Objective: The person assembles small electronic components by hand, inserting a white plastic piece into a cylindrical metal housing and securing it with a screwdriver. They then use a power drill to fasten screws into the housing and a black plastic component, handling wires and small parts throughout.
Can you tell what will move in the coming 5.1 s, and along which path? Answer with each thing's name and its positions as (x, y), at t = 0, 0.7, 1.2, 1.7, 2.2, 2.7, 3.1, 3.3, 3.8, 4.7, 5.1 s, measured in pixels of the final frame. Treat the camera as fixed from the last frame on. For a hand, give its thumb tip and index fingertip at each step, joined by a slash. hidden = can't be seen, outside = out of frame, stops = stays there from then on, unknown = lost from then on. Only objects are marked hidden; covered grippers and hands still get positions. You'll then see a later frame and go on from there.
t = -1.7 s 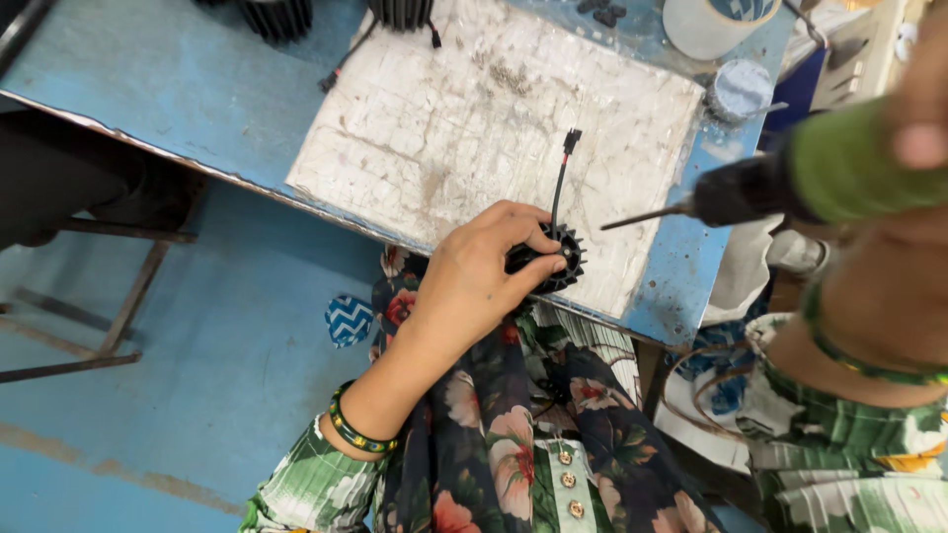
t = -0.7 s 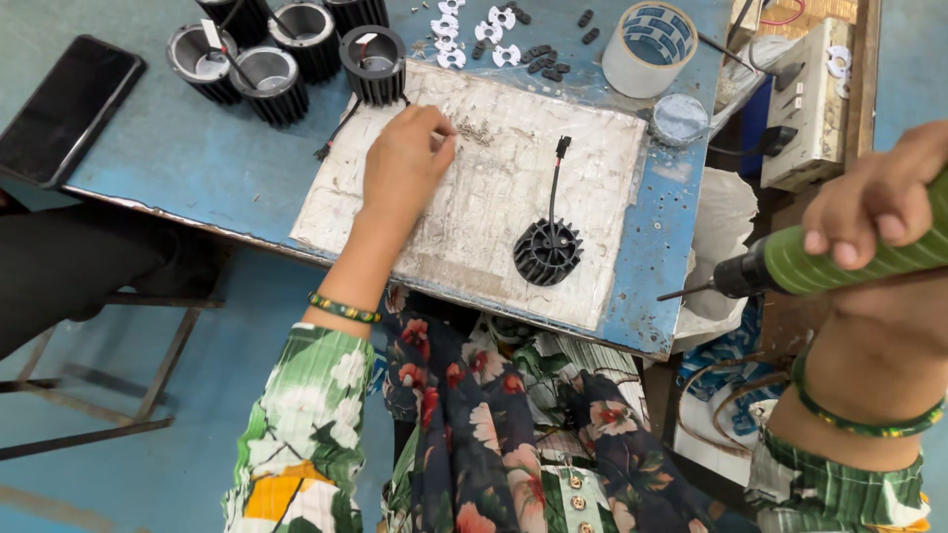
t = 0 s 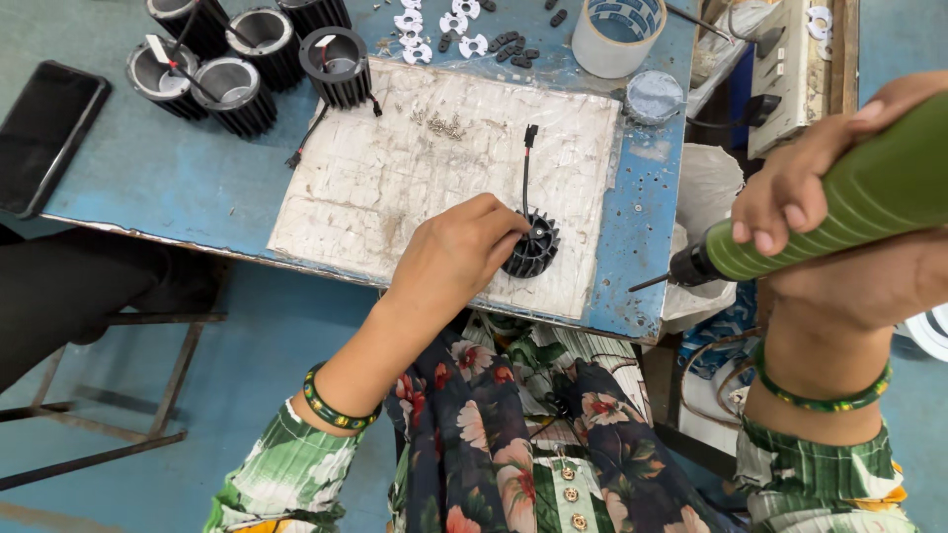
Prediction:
green electric screwdriver: (807, 219) (804, 215) (790, 184) (777, 157) (765, 133) (743, 135) (702, 110) (709, 130) (711, 145) (702, 137) (734, 129)
black finned housing with wire: (529, 246) (529, 246) (535, 227) (540, 235) (534, 244) (533, 244) (535, 241) (533, 240) (529, 236) (532, 235) (538, 242)
left hand: (518, 238)/(521, 230) (510, 234)/(515, 234) (547, 234)/(552, 215) (557, 251)/(539, 216) (551, 257)/(536, 230) (554, 262)/(538, 231) (567, 271)/(542, 230) (566, 267)/(544, 230) (556, 245)/(541, 219) (573, 272)/(535, 207) (579, 266)/(540, 204)
right hand: outside/(845, 172) outside/(812, 175) unknown

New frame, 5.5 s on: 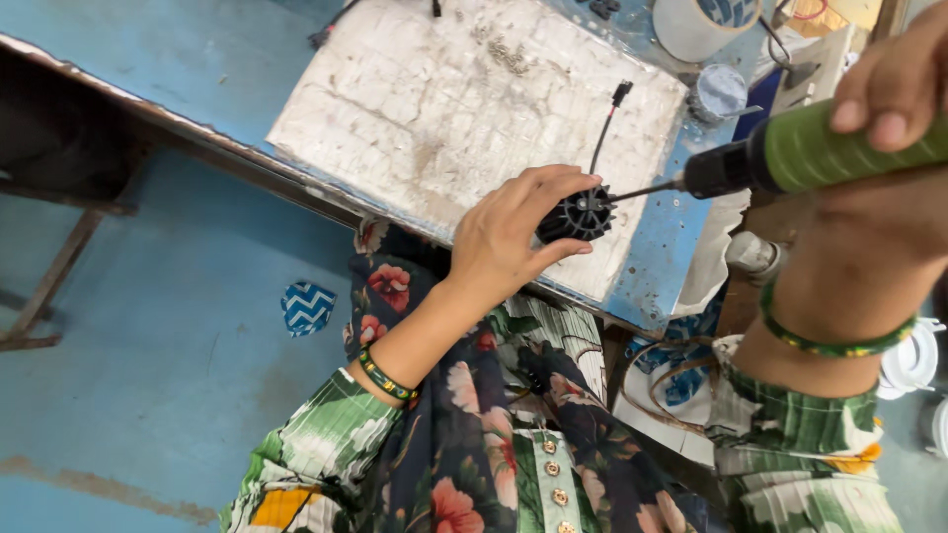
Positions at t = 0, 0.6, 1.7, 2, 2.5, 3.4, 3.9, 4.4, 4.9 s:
green electric screwdriver: (822, 147) (784, 154) (827, 149) (826, 153) (863, 182) (843, 175) (845, 192) (842, 187) (840, 181)
left hand: (592, 250)/(593, 180) (591, 255)/(571, 165) (584, 252)/(606, 194) (590, 257)/(599, 186) (599, 258)/(594, 183) (600, 262)/(599, 195) (602, 264)/(603, 200) (601, 260)/(590, 191) (590, 224)/(586, 203)
right hand: outside/(925, 165) (908, 123)/(877, 150) outside/(926, 134) outside/(936, 134) outside/(921, 190) outside/(913, 205) outside/(915, 241) unknown

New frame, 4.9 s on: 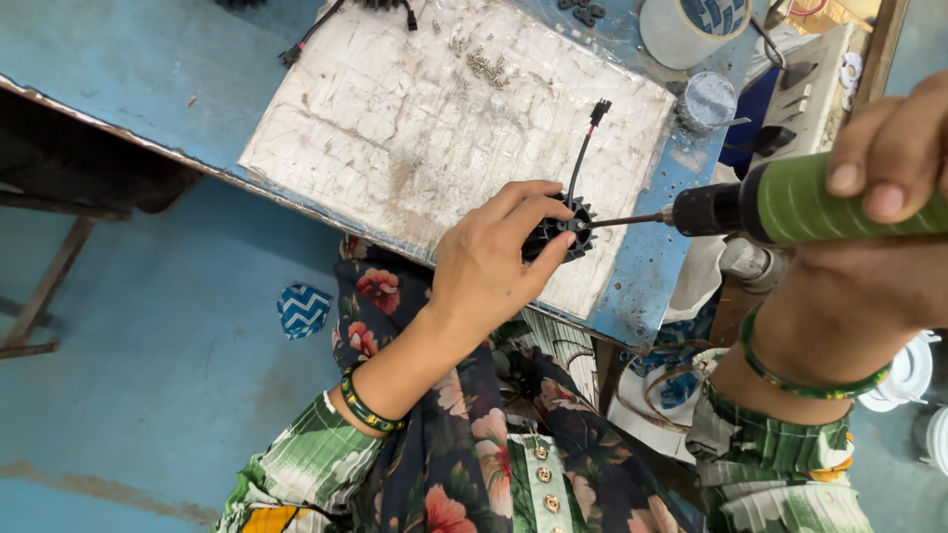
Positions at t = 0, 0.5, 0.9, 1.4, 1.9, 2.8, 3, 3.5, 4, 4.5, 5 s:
green electric screwdriver: (815, 198) (813, 201) (838, 212) (807, 216) (795, 212) (805, 213) (781, 192) (791, 188) (852, 217) (866, 168) (898, 178)
small black plastic clip: hidden hidden (572, 225) (576, 227) (575, 230) (576, 227) (575, 228) (576, 226) (521, 151) (465, 73) (465, 73)
left hand: (566, 238)/(562, 218) (584, 240)/(578, 216) (520, 172)/(526, 127) (566, 243)/(562, 222) (563, 240)/(555, 222) (566, 240)/(556, 225) (565, 239)/(558, 226) (565, 232)/(557, 220) (540, 154)/(532, 146) (628, 170)/(639, 155) outside
right hand: outside/(940, 207) outside/(946, 206) (914, 219)/(935, 236) outside/(924, 222) outside/(915, 215) (892, 223)/(879, 245) (891, 187)/(881, 208) (898, 200)/(894, 200) (863, 250)/(924, 235) outside outside

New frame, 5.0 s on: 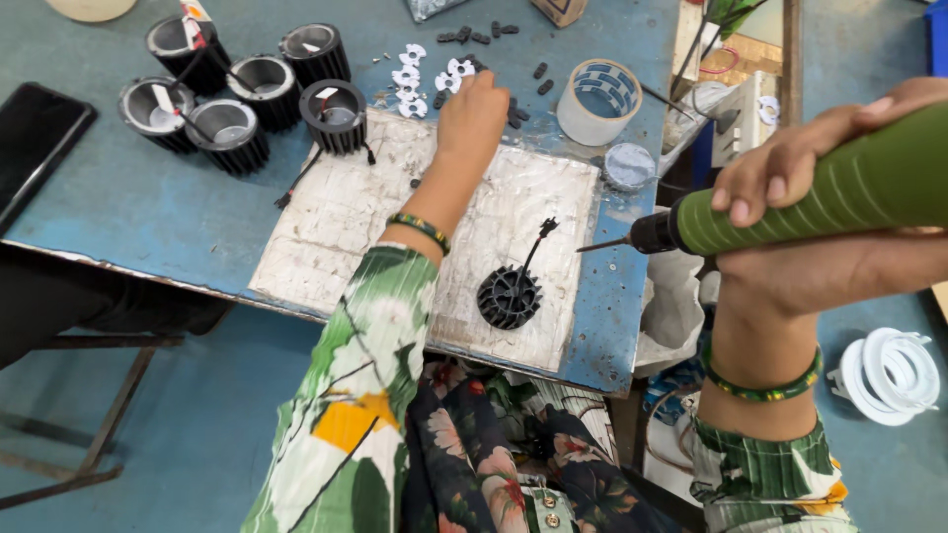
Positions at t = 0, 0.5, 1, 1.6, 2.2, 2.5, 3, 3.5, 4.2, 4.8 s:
green electric screwdriver: (778, 207) (767, 261) (762, 279) (751, 274) (729, 249) (695, 236) (668, 214) (665, 201) (648, 202) (654, 202)
small black plastic clip: hidden (448, 245) hidden hidden hidden hidden hidden (517, 277) stops
left hand: (511, 97)/(506, 91) (462, 237)/(461, 235) (469, 287)/(474, 274) (512, 297)/(513, 285) (515, 291)/(506, 280) (520, 288)/(510, 279) stops
right hand: outside/(845, 156) (922, 259)/(854, 248) (773, 294)/(839, 282) (755, 310)/(808, 296) (734, 279)/(778, 262) (719, 270)/(761, 251) (700, 240)/(734, 219) (691, 231)/(720, 211) (695, 231)/(717, 213) (696, 224)/(717, 206)

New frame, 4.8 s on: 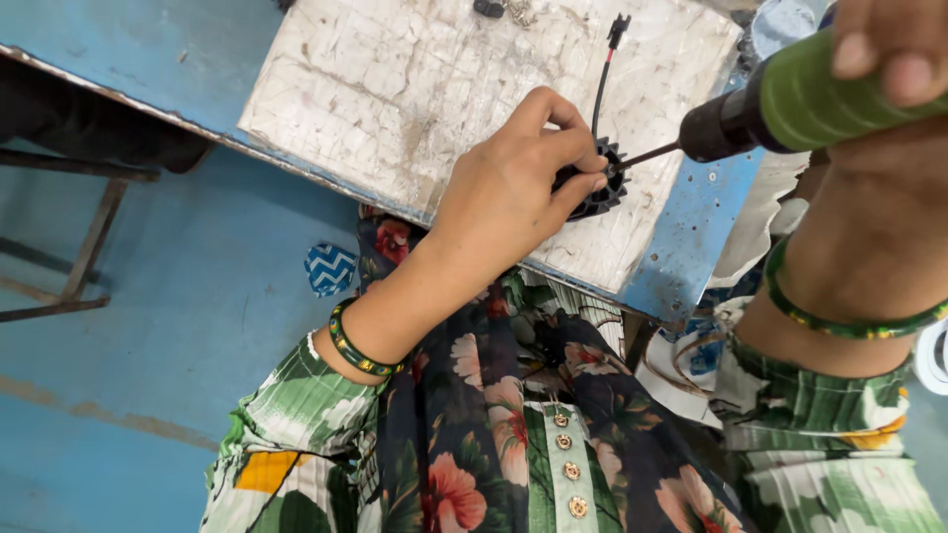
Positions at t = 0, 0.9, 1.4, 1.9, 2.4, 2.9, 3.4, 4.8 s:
green electric screwdriver: (822, 90) outside (934, 181) (912, 207) (891, 218) (897, 190) (887, 153) hidden
left hand: (602, 180)/(585, 170) outside unknown
right hand: (877, 133)/(921, 111) outside outside (936, 261)/outside (938, 262)/(945, 246) outside outside unknown

